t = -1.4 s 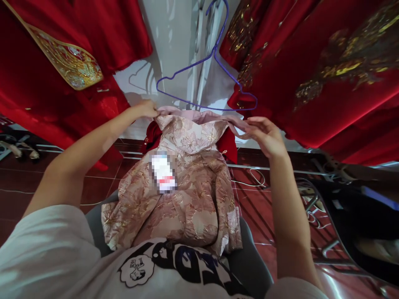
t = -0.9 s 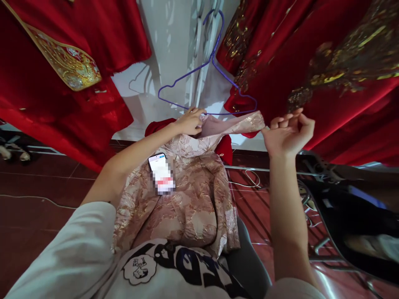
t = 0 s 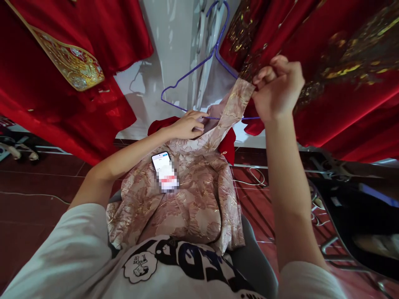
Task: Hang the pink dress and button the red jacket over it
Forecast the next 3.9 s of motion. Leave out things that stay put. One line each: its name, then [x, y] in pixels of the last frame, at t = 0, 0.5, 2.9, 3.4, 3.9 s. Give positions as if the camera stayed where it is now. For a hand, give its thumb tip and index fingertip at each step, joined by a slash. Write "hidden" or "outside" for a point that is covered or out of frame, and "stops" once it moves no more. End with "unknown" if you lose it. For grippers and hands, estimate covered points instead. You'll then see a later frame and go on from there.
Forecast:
pink brocade dress: [187, 183] [186, 183] [189, 174] [192, 175] [188, 192]
red jacket with flower buttons: [227, 145] [227, 145] hidden [172, 110] [168, 107]
right hand: [278, 65]/[277, 64] [243, 94]/[251, 87] [235, 88]/[229, 84] [229, 80]/[233, 75] unknown

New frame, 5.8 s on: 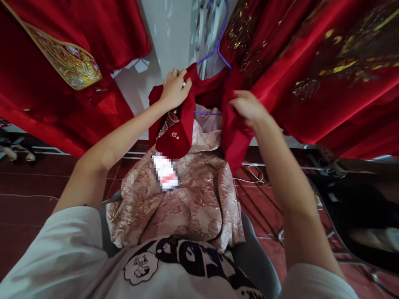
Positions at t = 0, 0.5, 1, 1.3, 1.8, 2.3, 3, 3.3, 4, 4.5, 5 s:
red jacket with flower buttons: [190, 110] [196, 106] [198, 112] [199, 112] [198, 111] [197, 113] [197, 111] [198, 112] [200, 114] [197, 113] [194, 114]
left hand: [195, 81]/[195, 75] [198, 109]/[198, 97] [201, 116]/[197, 106] [197, 112]/[192, 107] [198, 112]/[198, 110] [199, 115]/[200, 111] [203, 118]/[202, 116] [194, 114]/[195, 121] [196, 144]/[195, 140] [173, 130]/[166, 121] [173, 125]/[174, 119]
right hand: [225, 104]/[225, 105] [210, 110]/[215, 101] [199, 113]/[205, 99] [203, 109]/[205, 101] [202, 111]/[204, 101] [201, 110]/[203, 104] [198, 121]/[207, 103] [204, 141]/[212, 131] [197, 141]/[202, 134] [190, 136]/[196, 127] [178, 124]/[176, 123]

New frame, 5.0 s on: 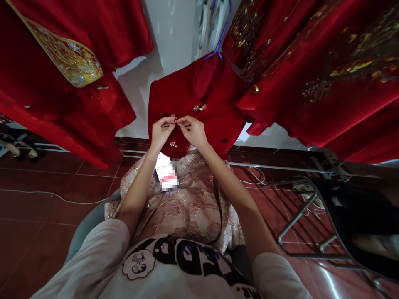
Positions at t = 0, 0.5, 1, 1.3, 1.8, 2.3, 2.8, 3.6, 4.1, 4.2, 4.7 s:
left hand: [174, 125]/[175, 119] [174, 123]/[176, 120] [174, 140]/[174, 132] [172, 147]/[179, 144] [175, 146]/[178, 146] [176, 149]/[176, 146] [175, 148]/[177, 146] [177, 147]/[178, 146] [176, 146]/[177, 148] [175, 146]/[177, 148] [183, 151]/[181, 151]
right hand: [179, 124]/[176, 123] [179, 121]/[179, 120] [192, 136]/[190, 133] [201, 146]/[199, 144] [191, 149]/[198, 149] [175, 144]/[183, 145] [177, 144]/[183, 147] [184, 152]/[183, 147] [181, 153]/[181, 147] [181, 153]/[181, 147] [182, 155]/[186, 148]

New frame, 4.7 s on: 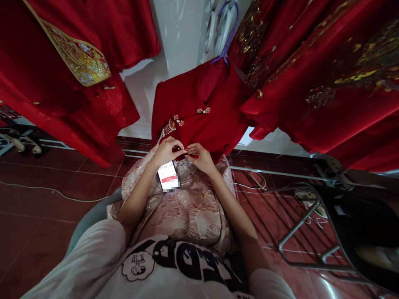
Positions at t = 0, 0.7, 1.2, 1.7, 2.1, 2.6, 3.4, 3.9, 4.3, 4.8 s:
pink brocade dress: [186, 198] [186, 198] [186, 198] [186, 198] [186, 198] [186, 198] [189, 175] [188, 175] [187, 179] [187, 184]
red jacket with flower buttons: [199, 115] [200, 115] [201, 116] [203, 117] [203, 117] [207, 93] [229, 148] stops
purple hanger: [223, 56] [223, 56] [223, 56] [223, 56] [223, 56] [223, 56] [222, 77] [219, 81] [216, 82] [216, 82]
left hand: [186, 152]/[183, 151] [183, 120]/[185, 124] [199, 117]/[200, 115] [212, 112]/[209, 109] [211, 109]/[208, 111] [182, 95]/[167, 90] [160, 67]/[163, 89] [176, 82]/[175, 86] unknown
right hand: [185, 156]/[188, 150] [194, 152]/[200, 147] [207, 148]/[214, 149] [202, 149]/[210, 149] [212, 112]/[213, 102] [218, 93]/[221, 92] [253, 98]/[256, 105] [259, 94]/[251, 102] [254, 107]/[246, 110] [260, 118]/[252, 123]

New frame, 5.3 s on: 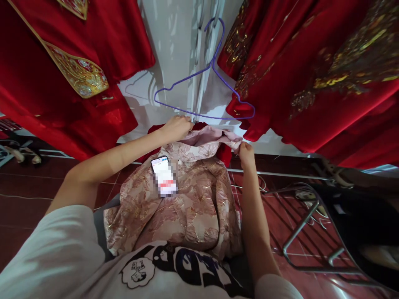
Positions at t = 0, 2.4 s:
pink brocade dress: [186, 189] [186, 179]
left hand: [188, 128]/[189, 131] [155, 94]/[156, 93]
right hand: [241, 140]/[238, 143] [247, 88]/[242, 97]

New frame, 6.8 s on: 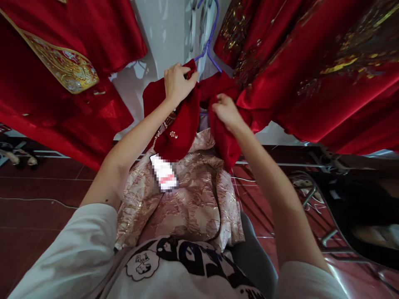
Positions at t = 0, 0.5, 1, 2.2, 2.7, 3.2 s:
left hand: [194, 74]/[192, 82] [193, 111]/[192, 106] [192, 111]/[191, 104] [194, 116]/[194, 115] [192, 118]/[194, 118] [192, 126]/[195, 130]
right hand: [209, 105]/[211, 102] [202, 103]/[207, 95] [190, 107]/[195, 98] [191, 111]/[197, 104] [193, 113]/[198, 104] [206, 140]/[210, 134]

